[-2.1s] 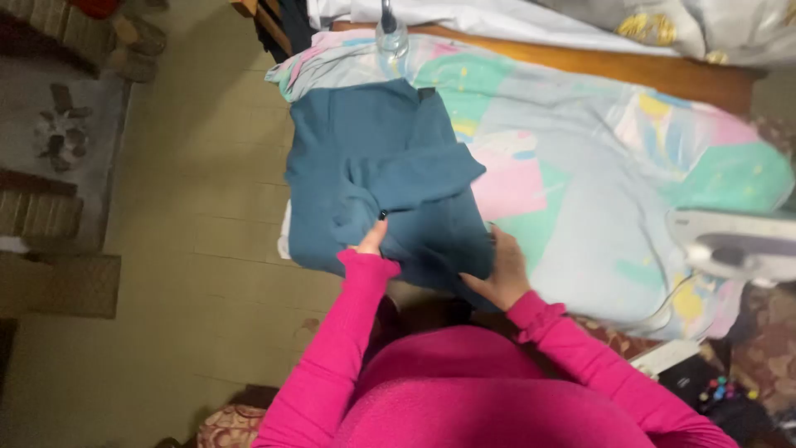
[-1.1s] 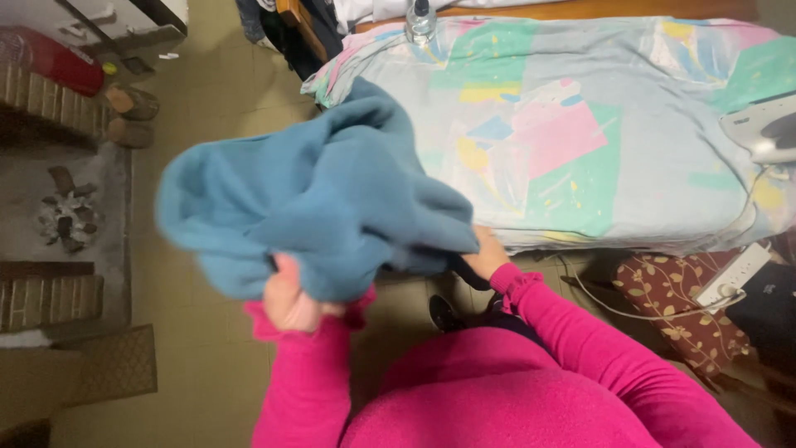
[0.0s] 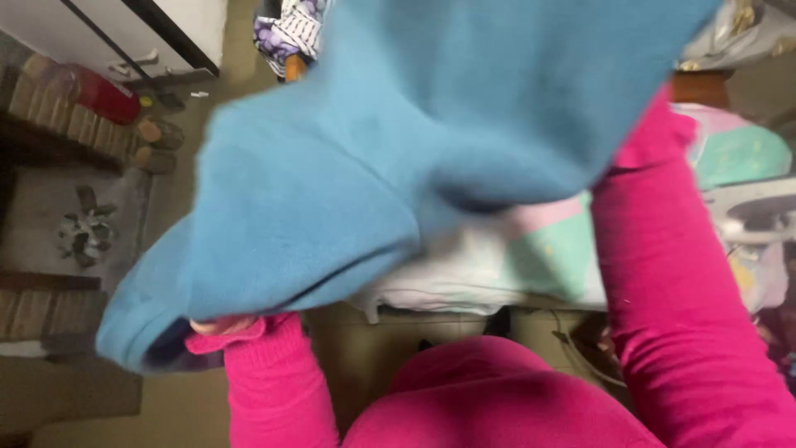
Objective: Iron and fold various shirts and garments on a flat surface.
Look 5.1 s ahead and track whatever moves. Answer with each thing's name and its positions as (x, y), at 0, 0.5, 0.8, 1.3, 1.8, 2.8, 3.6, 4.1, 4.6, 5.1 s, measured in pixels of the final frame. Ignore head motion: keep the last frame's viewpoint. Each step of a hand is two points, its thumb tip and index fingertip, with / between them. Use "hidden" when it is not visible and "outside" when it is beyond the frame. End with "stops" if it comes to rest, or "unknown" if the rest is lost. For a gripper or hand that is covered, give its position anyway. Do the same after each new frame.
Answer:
teal sweatshirt: (398, 156) (538, 149) (541, 79) (479, 203) (478, 204) (505, 167) (483, 208) (488, 209) (489, 184) (575, 104)
left hand: (174, 298)/(197, 237) (346, 166)/(347, 156) (332, 121)/(292, 106) (364, 291)/(357, 288) (362, 292)/(375, 302) (297, 194)/(308, 177) (348, 268)/(353, 270) (433, 279)/(419, 252) (436, 229)/(442, 226) (451, 145)/(460, 134)
right hand: (656, 56)/(640, 45) (688, 80)/(689, 59) (773, 27)/(764, 1) (616, 220)/(626, 207) (607, 185)/(600, 194) outside/(784, 110) (603, 225)/(607, 237) (583, 227)/(591, 234) (587, 162)/(564, 160) (633, 86)/(601, 75)

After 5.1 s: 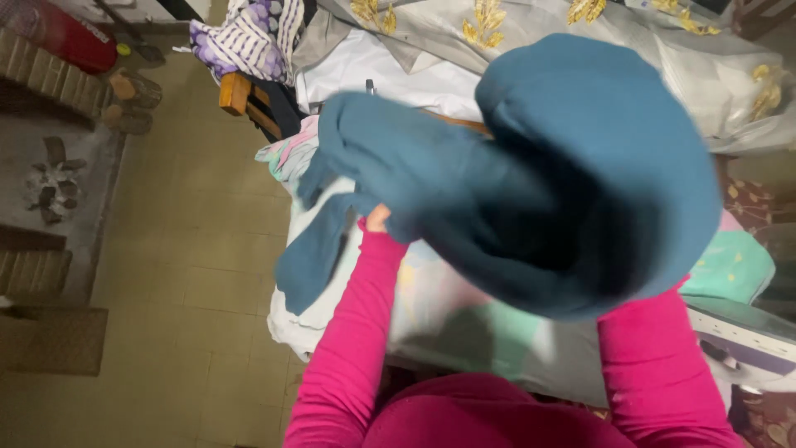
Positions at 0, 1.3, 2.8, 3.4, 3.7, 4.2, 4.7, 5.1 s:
teal sweatshirt: (522, 187) (445, 218) (469, 227) (497, 234) (508, 237) (510, 242) (489, 244) (485, 247)
left hand: (387, 199)/(403, 184) (283, 270)/(272, 255) (294, 188)/(294, 203) (340, 249)/(331, 234) (348, 243)/(311, 242) (333, 238)/(318, 231) (292, 235)/(293, 233) (292, 247)/(288, 242)
right hand: (578, 198)/(551, 168) (598, 255)/(607, 270) (646, 354)/(636, 343) (630, 375)/(652, 380) (640, 379)/(642, 388) (630, 410)/(636, 411) (616, 394)/(623, 395) (599, 342)/(622, 331)

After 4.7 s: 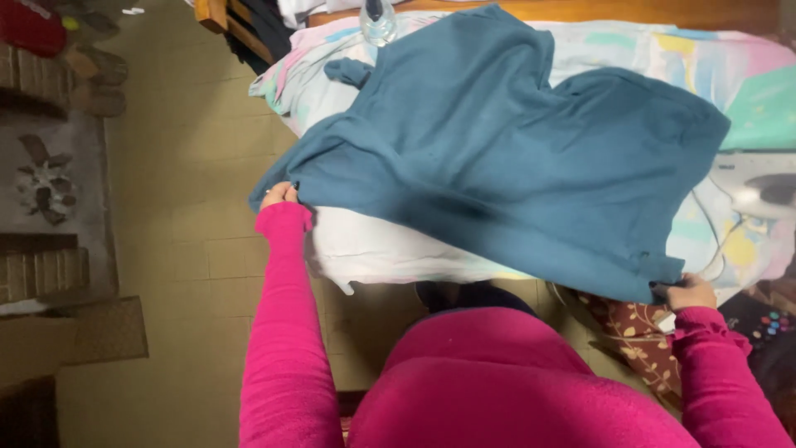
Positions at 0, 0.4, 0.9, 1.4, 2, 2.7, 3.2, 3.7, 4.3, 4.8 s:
teal sweatshirt: (504, 156) (498, 161) (434, 102) (465, 95) (448, 111) (489, 128) (496, 138) (503, 141) (517, 132) (521, 130)
left hand: (292, 186)/(293, 184) (295, 201)/(290, 198) (336, 214)/(338, 207) (353, 237)/(355, 225) (398, 160)/(402, 142) (305, 163)/(329, 155) (338, 150)/(339, 166) (344, 161)/(337, 171) (370, 169)/(369, 170) (390, 184)/(384, 201)
right hand: (655, 285)/(662, 284) (635, 234)/(659, 217) (300, 161)/(295, 148) (303, 160)/(310, 161) (367, 102)/(363, 109) (484, 214)/(499, 225) (448, 241)/(458, 222) (628, 274)/(626, 270) (622, 250)/(631, 253) (641, 247)/(655, 251)

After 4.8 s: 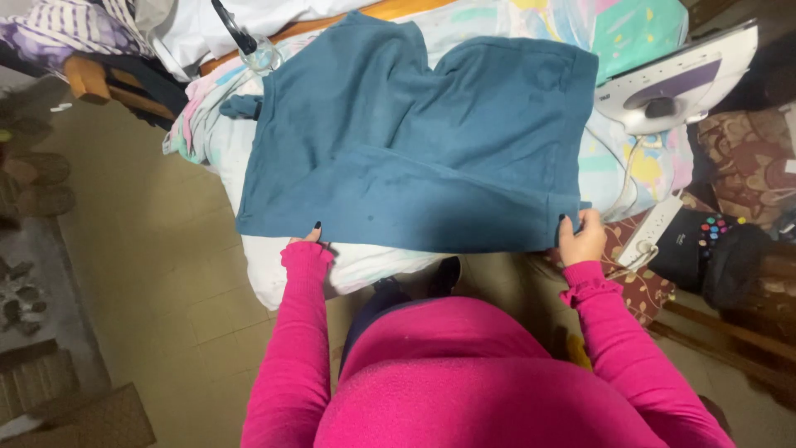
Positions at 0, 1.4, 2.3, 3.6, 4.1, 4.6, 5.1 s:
teal sweatshirt: (420, 139) (378, 148) (344, 149) (394, 157) (376, 152) (408, 155) (408, 151)
white and purple iron: (674, 85) (404, 233) (390, 236) (403, 243) (418, 235) (388, 235) (383, 234)
left hand: (317, 225)/(317, 242) (252, 237)/(271, 224) (225, 236)/(199, 227) (292, 224)/(277, 220) (313, 210)/(306, 195) (354, 190)/(350, 184) (374, 193)/(365, 179)
right hand: (565, 217)/(578, 217) (402, 244)/(410, 211) (381, 248)/(396, 230) (389, 255)/(410, 236) (406, 253)/(421, 225) (373, 248)/(390, 227) (368, 249)/(382, 230)

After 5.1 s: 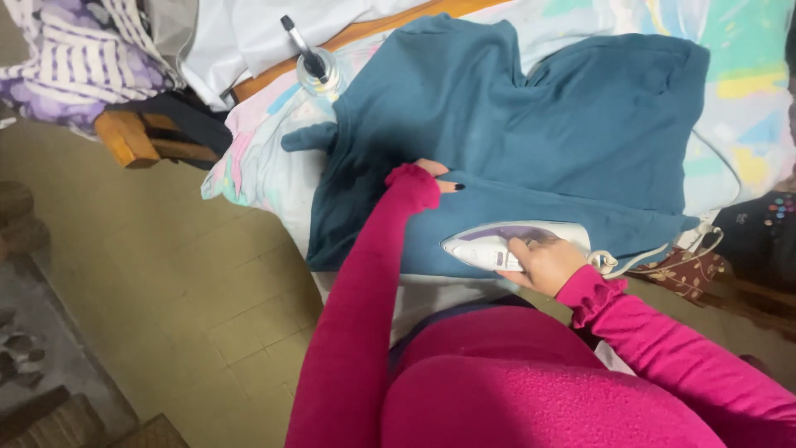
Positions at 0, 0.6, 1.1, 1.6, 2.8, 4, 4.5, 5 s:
teal sweatshirt: (510, 143) (513, 137) (509, 143) (511, 143) (511, 143) (511, 143) (499, 151) (488, 152)
white and purple iron: (512, 249) (494, 236) (486, 238) (504, 233) (504, 227) (652, 267) (600, 268) (436, 278)
left hand: (459, 190)/(438, 173) (456, 175)/(439, 158) (453, 182)/(437, 168) (432, 225)/(444, 209) (424, 221)/(417, 187) (497, 221)/(500, 189) (412, 273)/(406, 253) (331, 262)/(326, 257)
right hand: (502, 269)/(513, 245) (478, 259)/(495, 240) (475, 263)/(485, 240) (487, 252)/(506, 232) (489, 226)/(511, 205) (631, 257)/(664, 254) (588, 278)/(603, 246) (435, 287)/(441, 255)

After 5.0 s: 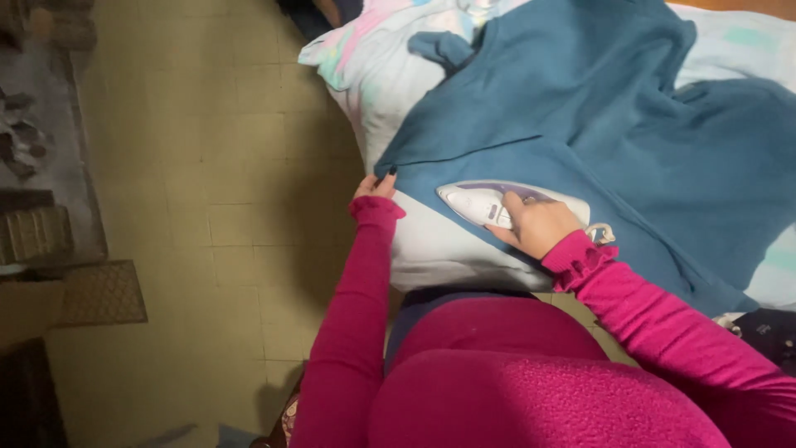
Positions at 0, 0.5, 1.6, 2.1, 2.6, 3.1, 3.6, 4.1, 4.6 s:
teal sweatshirt: (585, 149) (597, 139) (604, 168) (596, 161) (596, 161) (596, 161) (606, 171) (614, 185) (620, 181)
white and purple iron: (507, 212) (460, 173) (699, 272) outside outside outside outside stops
left hand: (387, 174)/(383, 169) (389, 166)/(387, 170) (407, 160)/(393, 137) (608, 255)/(633, 225) (636, 263)/(647, 228) (635, 303)/(654, 282) (526, 249)/(513, 252) (517, 255)/(503, 263) (497, 260)/(484, 258)
right hand: (491, 227)/(512, 202) (444, 193)/(468, 175) (693, 302)/(721, 285) outside outside outside (754, 311)/(751, 306) (776, 309)/(773, 300) (764, 297)/(769, 280)

